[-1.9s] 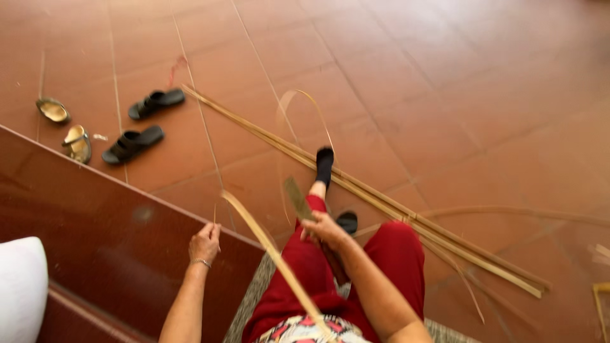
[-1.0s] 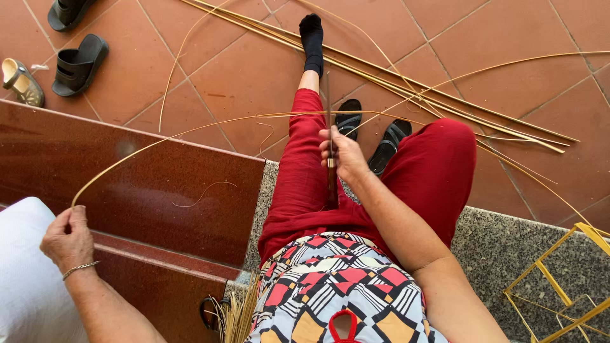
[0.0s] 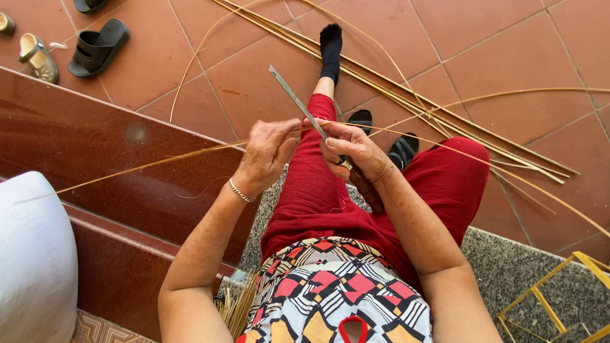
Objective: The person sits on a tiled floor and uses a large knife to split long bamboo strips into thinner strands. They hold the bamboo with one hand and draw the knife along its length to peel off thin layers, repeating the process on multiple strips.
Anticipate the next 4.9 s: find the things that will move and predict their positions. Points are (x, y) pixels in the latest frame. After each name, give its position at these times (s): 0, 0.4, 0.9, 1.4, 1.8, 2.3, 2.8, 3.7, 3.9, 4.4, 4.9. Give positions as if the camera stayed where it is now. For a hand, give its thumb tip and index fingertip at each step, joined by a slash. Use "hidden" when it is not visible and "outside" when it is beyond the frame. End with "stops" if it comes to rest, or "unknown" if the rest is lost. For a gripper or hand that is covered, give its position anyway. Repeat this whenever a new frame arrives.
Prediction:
large knife with wooden handle: (324, 136) (393, 125) (349, 136) (322, 116) (333, 147) (342, 150) (378, 137) (427, 125) (431, 124) (458, 121) (349, 145)
long thin bamboo strip: (295, 130) (297, 107) (315, 134) (282, 89) (314, 140) (323, 147) (322, 148) (275, 140) (258, 135) (203, 136) (192, 139)
left hand: (295, 142)/(295, 125) (200, 115)/(198, 116) (239, 132)/(238, 118) (266, 103)/(271, 105) (312, 144)/(310, 142) (315, 151)/(316, 149) (299, 156)/(300, 156) (215, 150)/(214, 149) (192, 143)/(192, 141) (138, 143)/(139, 140) (169, 142)/(170, 141)
right hand: (327, 140)/(307, 123) (400, 127)/(382, 97) (351, 139)/(338, 131) (331, 125)/(319, 95) (337, 148)/(329, 128) (347, 152)/(344, 139) (381, 140)/(381, 131) (430, 130)/(433, 118) (434, 128)/(438, 117) (461, 126)/(462, 112) (353, 145)/(341, 129)

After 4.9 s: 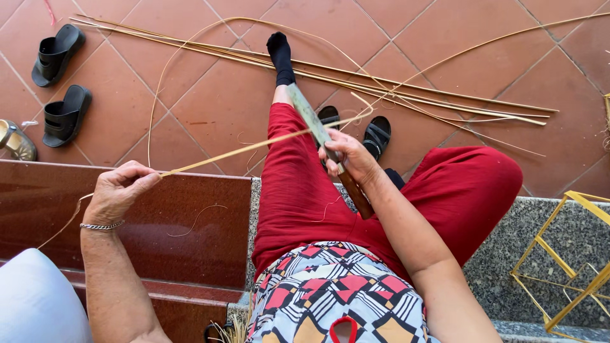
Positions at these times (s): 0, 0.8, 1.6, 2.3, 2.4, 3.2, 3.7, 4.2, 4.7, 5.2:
large knife with wooden handle: (326, 145) (322, 143) (345, 139) (359, 133) (366, 131) (384, 120) (380, 120) (349, 137) (381, 122) (441, 141)
long thin bamboo strip: (176, 171) (242, 121) (288, 158) (262, 175) (264, 175) (235, 180) (256, 179) (263, 166) (238, 170) (217, 171)
left hand: (155, 179)/(155, 178) (301, 133)/(291, 113) (324, 147)/(324, 141) (304, 163)/(304, 157) (300, 166)/(299, 160) (262, 179)/(261, 173) (301, 173)/(305, 157) (328, 148)/(329, 143) (295, 161)/(296, 157) (258, 144)/(260, 139)
right hand: (329, 144)/(316, 131) (326, 148)/(323, 120) (349, 144)/(349, 131) (368, 140)/(368, 129) (371, 139)/(374, 126) (389, 127)/(391, 112) (381, 125)/(388, 111) (354, 144)/(354, 130) (387, 132)/(386, 123) (470, 105)/(455, 82)

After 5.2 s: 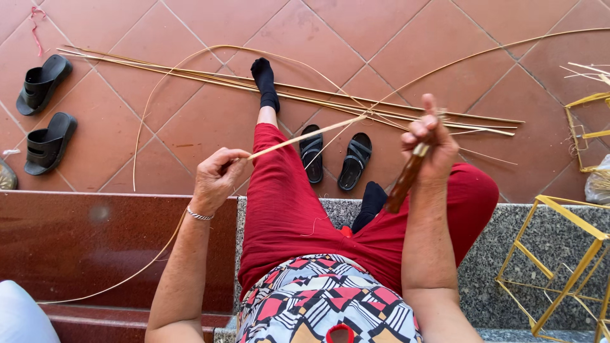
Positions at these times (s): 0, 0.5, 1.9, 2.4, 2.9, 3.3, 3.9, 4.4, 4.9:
large knife with wooden handle: (419, 152) (390, 147) (385, 145) (370, 167) stops
long thin bamboo strip: (205, 189) (229, 185) (200, 204) (197, 190) (197, 182) stops
left hand: (245, 160)/(247, 155) (278, 128)/(279, 127) (337, 144)/(338, 142) (338, 161)/(336, 158) (342, 165)/(335, 163) (342, 165)/(335, 163) (341, 167)/(336, 166) (345, 169)/(336, 166) (346, 168)/(337, 164)
right hand: (442, 118)/(428, 98) (394, 144)/(383, 117) (404, 141)/(369, 126) (392, 171)/(350, 156) (392, 175)/(351, 161) (392, 174)/(351, 162) (394, 173)/(348, 165) stops

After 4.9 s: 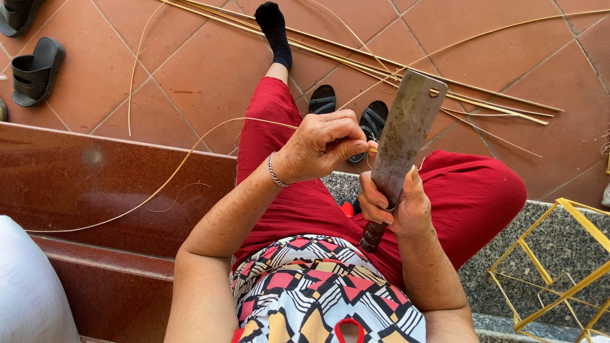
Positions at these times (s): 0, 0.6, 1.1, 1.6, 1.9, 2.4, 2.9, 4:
large knife with wooden handle: (399, 154) (395, 157) (397, 152) (402, 153) (399, 153) (391, 153) (417, 153) (400, 143)
long thin bamboo strip: (191, 152) (190, 151) (191, 160) (191, 155) (193, 157) (193, 157) (212, 183) (208, 173)
left hand: (369, 151)/(359, 144) (368, 152)/(358, 146) (369, 150)/(363, 142) (358, 153)/(355, 148) (360, 154)/(356, 149) (358, 157)/(354, 152) (378, 154)/(365, 140) (350, 146)/(339, 153)
right hand: (419, 166)/(366, 141) (417, 163)/(367, 144) (420, 151)/(369, 140) (424, 155)/(361, 143) (420, 152)/(363, 145) (412, 150)/(363, 147) (446, 160)/(394, 143) (416, 133)/(388, 138)

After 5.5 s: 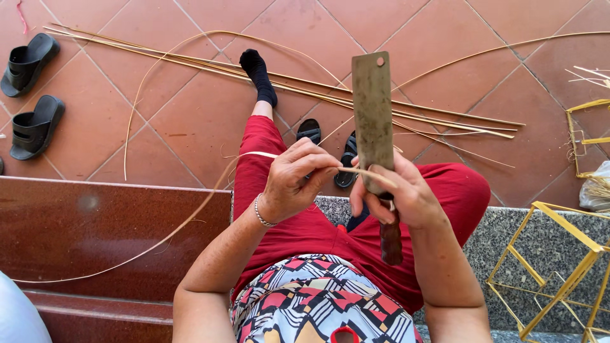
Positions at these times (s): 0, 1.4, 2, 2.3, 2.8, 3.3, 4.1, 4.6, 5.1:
large knife with wooden handle: (377, 152) (499, 258) (452, 156) (426, 139) (391, 121) (390, 153) (364, 160) (370, 147) (355, 134)
long thin bamboo strip: (217, 186) (198, 211) (188, 230) (194, 234) (209, 217) (222, 193) (247, 188) (257, 202) (247, 190)
left hand: (337, 173)/(335, 166) (378, 315)/(328, 306) (358, 258)/(296, 269) (341, 224)/(289, 240) (323, 188)/(288, 202) (320, 174)/(296, 186) (339, 174)/(316, 184) (305, 181)/(282, 194) (325, 157)/(306, 167)
right hand: (376, 166)/(357, 159) (433, 283)/(427, 263) (412, 198)/(406, 188) (400, 162)/(397, 159) (380, 123)/(380, 123) (388, 169)/(363, 156) (355, 181)/(341, 170) (354, 172)/(345, 164) (345, 146)/(337, 140)

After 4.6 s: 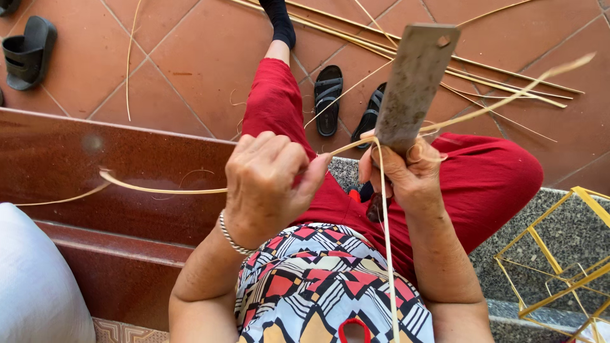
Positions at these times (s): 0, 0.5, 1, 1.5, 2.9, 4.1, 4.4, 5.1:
large knife with wooden handle: (402, 119) (383, 101) (376, 100) (379, 101) (356, 95) (361, 95) (370, 92) (357, 91)
long thin bamboo strip: (267, 176) (256, 159) (251, 151) (261, 135) (318, 96) (336, 92) (332, 98) (329, 72)
left hand: (323, 157)/(296, 171) (346, 128)/(324, 138) (334, 128)/(305, 137) (319, 128)/(313, 127) (335, 90)/(314, 99) (331, 97)/(313, 102) (329, 96)/(315, 94) (320, 72)/(315, 76)
right hand: (380, 148)/(369, 137) (370, 115)/(361, 107) (366, 102)/(360, 98) (371, 99)/(368, 96) (350, 94)/(343, 95) (349, 88)/(346, 89) (353, 84)/(352, 86) (345, 73)/(336, 72)

